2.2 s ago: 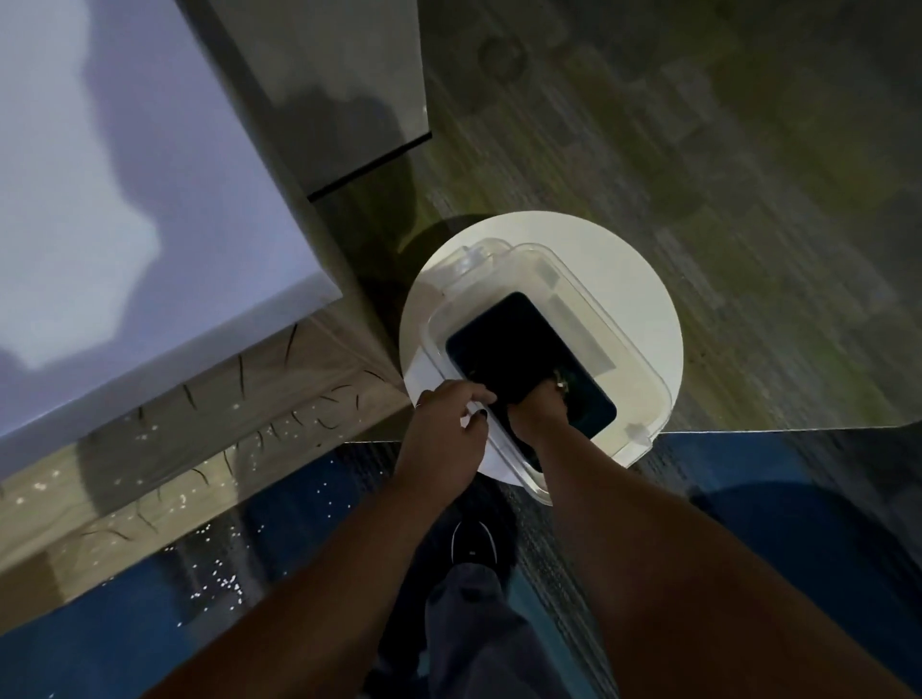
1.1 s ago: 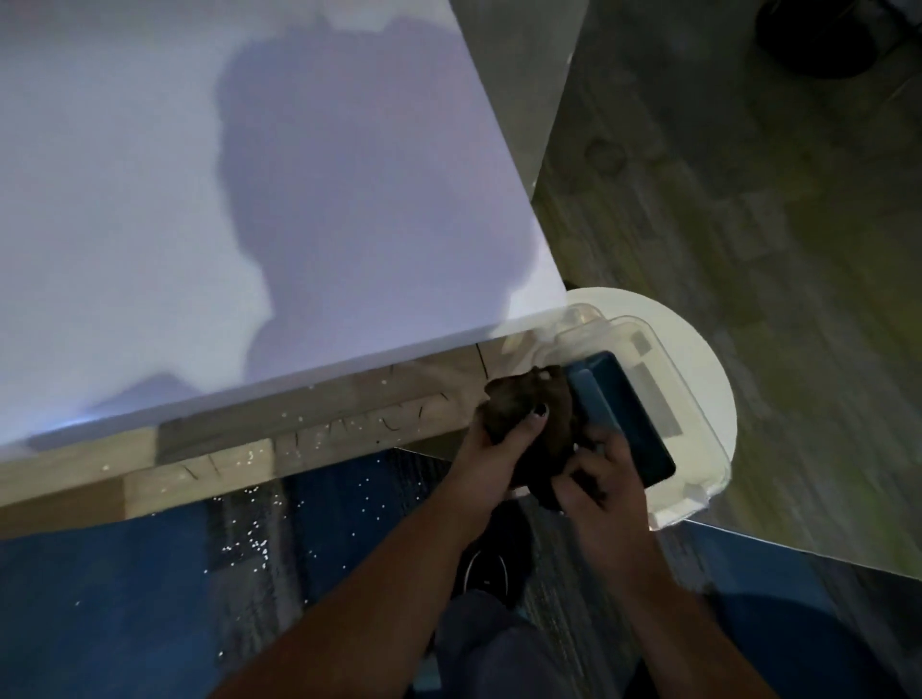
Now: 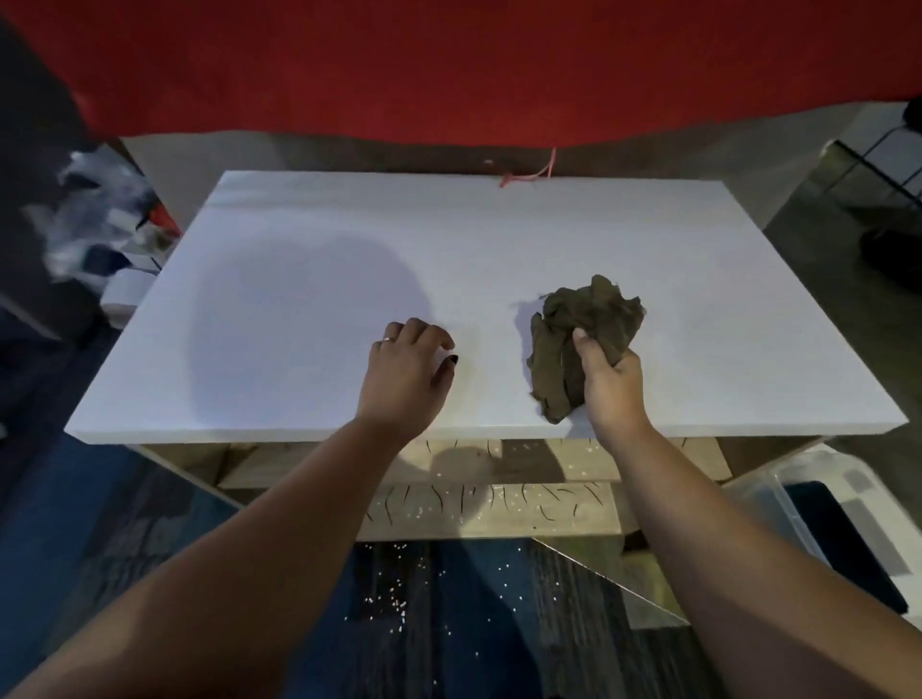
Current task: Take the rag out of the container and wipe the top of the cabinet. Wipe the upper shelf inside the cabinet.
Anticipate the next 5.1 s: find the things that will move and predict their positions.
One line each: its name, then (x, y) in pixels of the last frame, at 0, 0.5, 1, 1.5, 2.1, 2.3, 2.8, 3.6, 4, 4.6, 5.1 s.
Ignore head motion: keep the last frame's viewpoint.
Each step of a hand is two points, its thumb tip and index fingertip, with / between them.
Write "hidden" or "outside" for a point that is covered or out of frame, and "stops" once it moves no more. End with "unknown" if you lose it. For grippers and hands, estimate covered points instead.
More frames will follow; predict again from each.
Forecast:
olive-brown rag: (581, 343) (568, 351) (553, 347) (532, 337) (545, 336) (550, 343) (551, 344) (697, 463) (722, 492) (702, 429) (696, 441)
left hand: (445, 363)/(443, 350) (454, 362)/(442, 339) (456, 368)/(444, 346) (465, 357)/(454, 328) (478, 340)/(473, 330) (503, 343)/(500, 328) (510, 346)/(503, 331) (554, 482)/(564, 473) (590, 449)/(595, 441) (611, 443)/(612, 422) (608, 440)/(609, 425)
right hand: (577, 329)/(568, 342) (566, 339)/(557, 360) (549, 348)/(550, 365) (531, 356)/(534, 366) (553, 364)/(556, 376) (563, 367)/(567, 382) (562, 359)/(558, 368) (664, 468)/(684, 477) (720, 477)/(726, 471) (700, 433)/(704, 424) (693, 450)/(685, 437)

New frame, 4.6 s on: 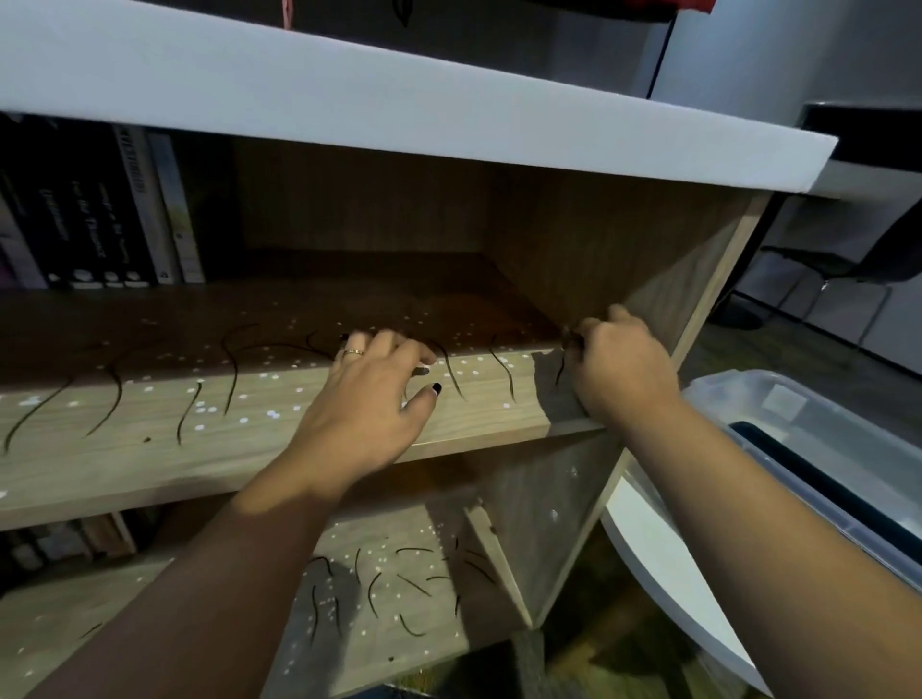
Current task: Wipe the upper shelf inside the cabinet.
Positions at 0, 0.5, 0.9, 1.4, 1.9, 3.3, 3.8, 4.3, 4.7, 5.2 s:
olive-brown rag: (575, 350) (573, 376) (562, 365) (572, 373) (563, 359) (484, 561) (492, 414) (505, 236) (504, 304) (537, 315)
left hand: (435, 379)/(434, 349) (431, 376)/(431, 356) (431, 377)/(431, 356) (428, 375)/(429, 357) (428, 374)/(430, 355) (477, 532)/(484, 470) (485, 355)/(487, 338) (359, 344)/(363, 343) (350, 335)/(349, 348) (344, 340)/(347, 347)
right hand: (571, 341)/(574, 334) (570, 380)/(556, 371) (578, 384)/(562, 364) (585, 388)/(566, 365) (577, 365)/(564, 353) (497, 443)/(497, 442) (502, 430)/(476, 415) (522, 245)/(522, 229) (526, 285)/(511, 280) (562, 289)/(538, 301)

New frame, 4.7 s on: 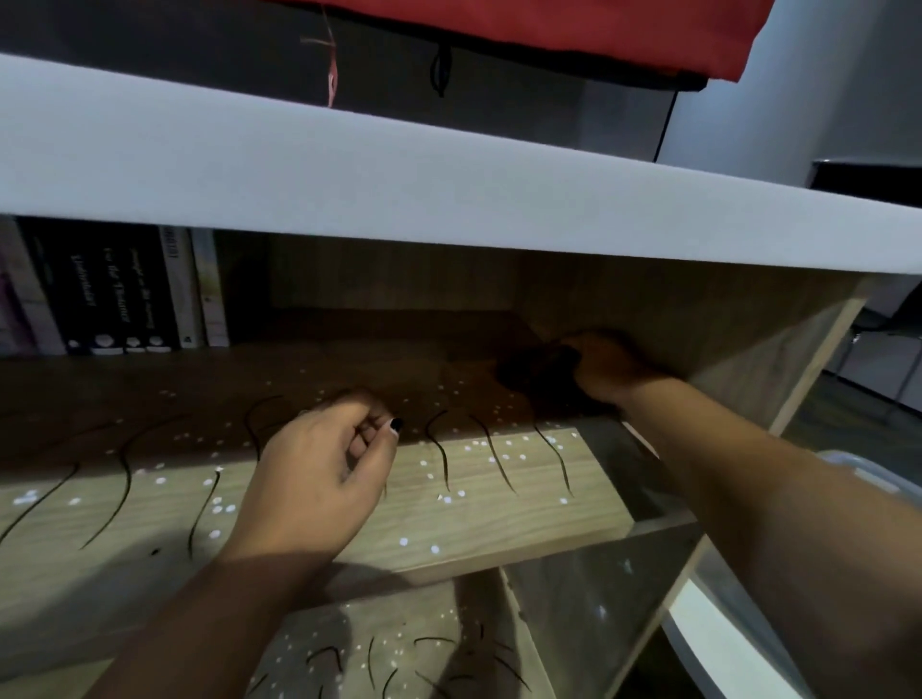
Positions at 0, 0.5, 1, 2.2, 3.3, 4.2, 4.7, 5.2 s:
olive-brown rag: (545, 372) (601, 400) (520, 372) (594, 401) (564, 404) (401, 495) (458, 460) (487, 344)
left hand: (392, 424)/(390, 438) (384, 428)/(388, 437) (395, 434)/(397, 443) (383, 427)/(387, 436) (241, 428)/(246, 441) (199, 424)/(214, 435) (206, 423)/(228, 424) (211, 423)/(227, 434)
right hand: (570, 352)/(551, 346) (629, 371)/(603, 385) (542, 352)/(540, 356) (598, 382)/(592, 366) (580, 364)/(578, 356) (413, 485)/(386, 470) (471, 418)/(455, 405) (497, 316)/(494, 325)

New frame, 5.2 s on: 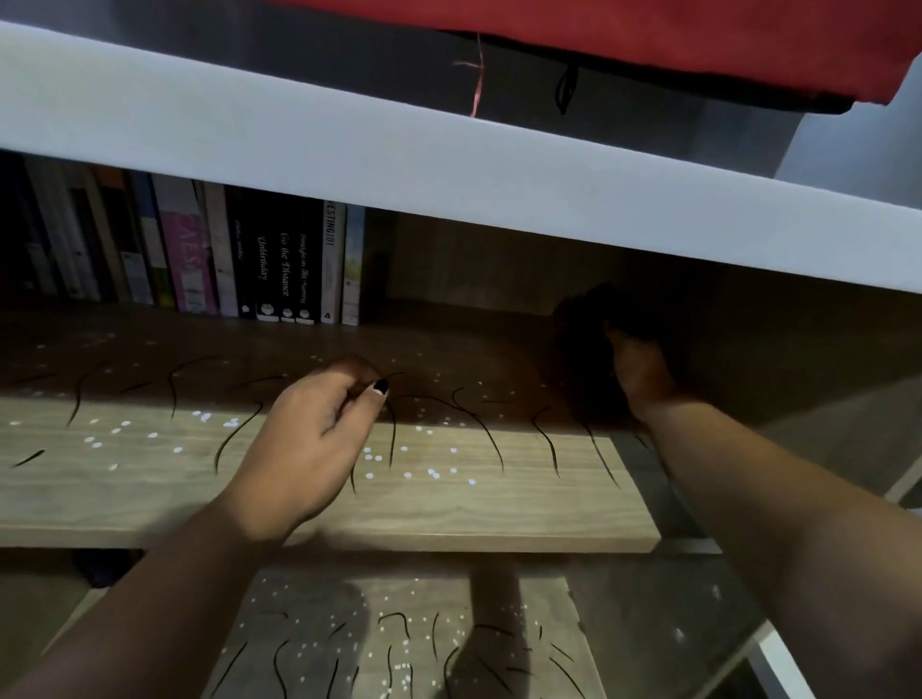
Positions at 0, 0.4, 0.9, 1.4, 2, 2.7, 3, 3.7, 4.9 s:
olive-brown rag: (594, 350) (523, 358) (474, 440) (524, 412) (476, 303) (394, 377) (385, 446) (368, 531) outside
left hand: (380, 383)/(389, 394) (370, 376)/(390, 388) (356, 371)/(373, 382) (318, 372)/(335, 377) (245, 369)/(264, 379) (242, 366)/(266, 366) (240, 368)/(262, 374) (248, 373)/(253, 392) outside/(258, 657)
right hand: (609, 324)/(601, 333) (523, 334)/(526, 348) (484, 420)/(473, 411) (543, 368)/(510, 375) (481, 295)/(486, 302) (400, 349)/(412, 354) (399, 425)/(374, 424) (387, 513)/(360, 494) outside/(315, 648)

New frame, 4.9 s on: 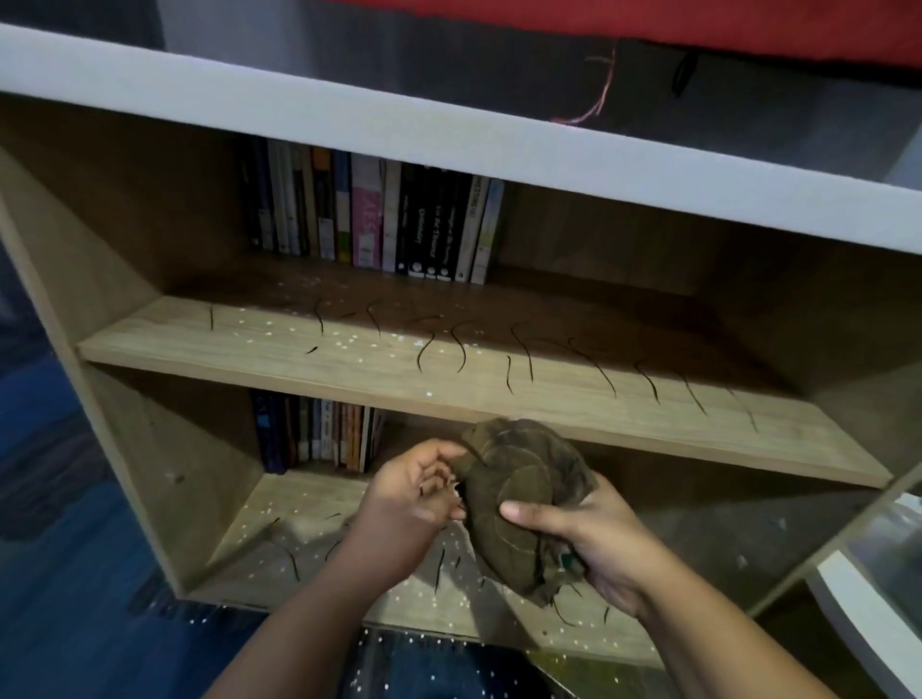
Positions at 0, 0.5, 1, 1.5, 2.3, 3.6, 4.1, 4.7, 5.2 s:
olive-brown rag: (521, 502) (655, 298) (535, 277) (454, 295) (465, 292) (309, 350) (389, 248) (290, 319) (261, 364)
left hand: (452, 501)/(475, 470) (337, 302)/(345, 287) (345, 315)/(346, 300) (336, 308)/(347, 294) (203, 280)/(227, 271) (183, 287)/(195, 278) (177, 284)/(191, 276) stops
right hand: (506, 517)/(511, 468) (667, 292)/(670, 274) (529, 277)/(535, 271) (461, 286)/(454, 286) (481, 258)/(474, 257) (325, 322)/(310, 327) (392, 214)/(410, 224) (302, 338)/(303, 319) (270, 370)/(237, 361)

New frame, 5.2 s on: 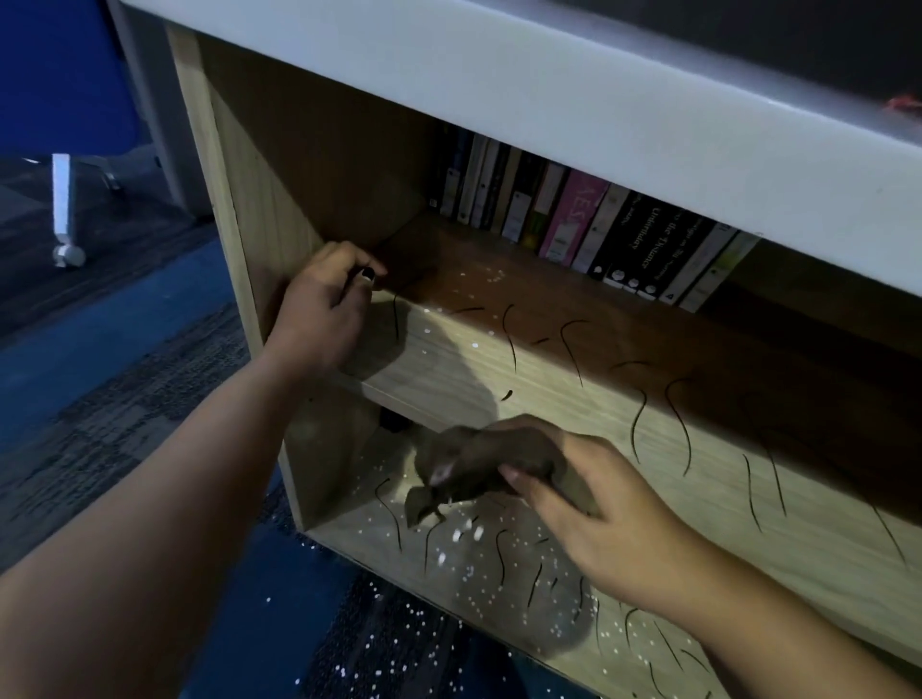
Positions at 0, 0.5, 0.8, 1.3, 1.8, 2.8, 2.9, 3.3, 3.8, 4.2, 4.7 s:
olive-brown rag: (490, 466) (576, 241) (510, 241) (433, 333) (479, 403) (513, 563) (537, 556) (560, 616) (596, 646) (629, 646) (666, 695)
left hand: (367, 276)/(385, 271) (363, 259)/(385, 263) (338, 237)/(375, 248) (335, 231)/(379, 245) (346, 234)/(385, 249) (382, 347)/(396, 352) (385, 426)/(391, 441) (486, 586)/(492, 568) (522, 616)/(528, 595) (511, 651)/(508, 563) (642, 663)/(646, 626)
right hand: (495, 470)/(465, 460) (581, 248)/(593, 238) (513, 251)/(511, 239) (445, 352)/(420, 327) (481, 397)/(455, 385) (533, 570)/(496, 536) (545, 566)/(538, 540) (576, 591)/(565, 579) (614, 621)/(600, 606) (642, 623)/(631, 607) (690, 645)/(661, 623)

